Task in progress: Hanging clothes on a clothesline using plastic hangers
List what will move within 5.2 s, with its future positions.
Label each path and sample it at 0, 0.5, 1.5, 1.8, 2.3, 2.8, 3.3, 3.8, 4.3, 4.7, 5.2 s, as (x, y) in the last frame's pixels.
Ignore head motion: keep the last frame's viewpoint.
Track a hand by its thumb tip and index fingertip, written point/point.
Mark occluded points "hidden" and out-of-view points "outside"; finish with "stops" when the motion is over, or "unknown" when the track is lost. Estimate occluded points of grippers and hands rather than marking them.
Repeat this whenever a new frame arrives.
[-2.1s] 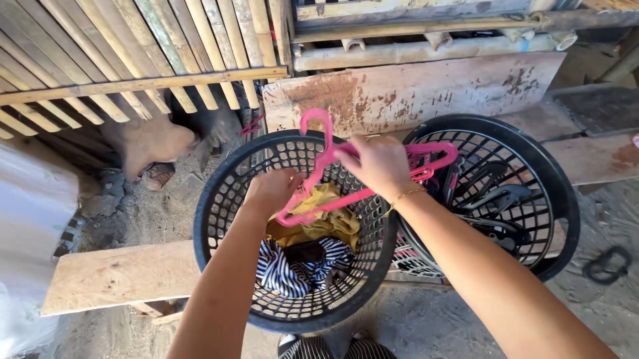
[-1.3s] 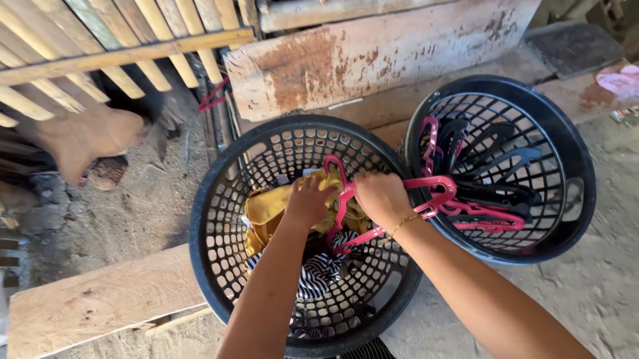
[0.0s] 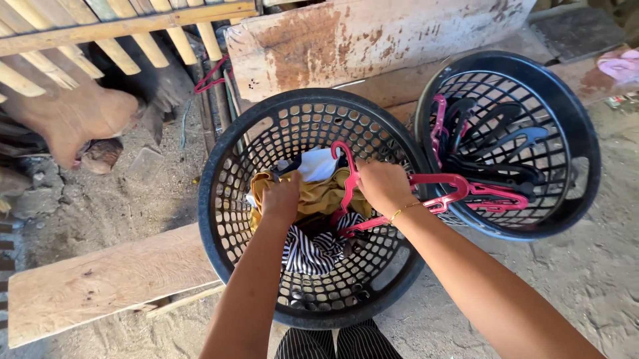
pink plastic hanger: (389, 197) (399, 188) (378, 179) (343, 181) (339, 169) (310, 121) (324, 110) (289, 130) (305, 131) (319, 125) (312, 134)
yellow shirt: (312, 197) (315, 195) (341, 216) (329, 221) (308, 212) (290, 210) (285, 214) (296, 205) (309, 202) (317, 192) (317, 203)
left hand: (291, 194)/(295, 183) (279, 168)/(274, 165) (308, 155)/(298, 147) (295, 152)/(292, 150) (286, 173)/(276, 164) (265, 157)/(260, 151) (285, 149)/(279, 152) (243, 170)/(236, 173) (257, 165)/(254, 162) (271, 158)/(262, 150) (275, 160)/(262, 161)
right hand: (360, 180)/(364, 181) (370, 169)/(378, 165) (362, 167)/(362, 157) (340, 169)/(335, 165) (333, 158)/(327, 153) (319, 199)/(317, 193) (317, 187)/(306, 176) (359, 146)/(362, 133) (384, 120)/(394, 112) (406, 109)/(408, 104) (367, 114)/(371, 104)

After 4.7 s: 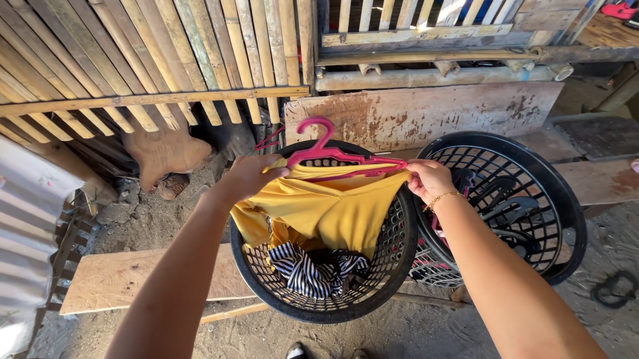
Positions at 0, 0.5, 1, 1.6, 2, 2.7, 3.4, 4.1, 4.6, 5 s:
pink plastic hanger: (332, 162) (323, 164) (310, 161) (335, 148) (348, 158) (327, 153) (320, 166) stops
left hand: (290, 170)/(286, 168) (293, 174)/(285, 177) (274, 173)/(270, 166) (274, 177)/(275, 150) (265, 170)/(269, 161) (274, 166)/(275, 159) (267, 177)/(259, 174) (271, 182)/(259, 179) stops
right hand: (405, 164)/(408, 161) (367, 158)/(371, 152) (361, 171)/(359, 163) (382, 161)/(383, 154) (401, 166)/(402, 165) (376, 159)/(372, 153) (371, 185)/(378, 175) (378, 185)/(379, 180) (374, 187)/(378, 184) (382, 187)/(383, 182)

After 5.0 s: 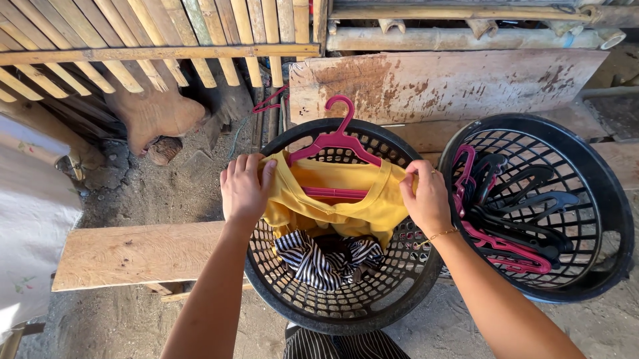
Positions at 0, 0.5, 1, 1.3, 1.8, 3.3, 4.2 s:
pink plastic hanger: (334, 150) (334, 149) (334, 155) (333, 161) (332, 168) (351, 144) (329, 93)
yellow shirt: (332, 208) (332, 209) (330, 209) (327, 212) (321, 214) (346, 211) (338, 199)
left hand: (275, 162)/(261, 163) (273, 163)/(257, 163) (276, 165)/(259, 166) (273, 164)/(260, 167) (267, 179)/(259, 175) (321, 162)/(312, 146) (275, 123)/(266, 107)
right hand: (406, 176)/(409, 170) (411, 172)/(406, 168) (400, 187)/(393, 178) (388, 188)/(392, 168) (374, 199)/(382, 184) (403, 162)/(410, 147) (375, 110)/(376, 82)

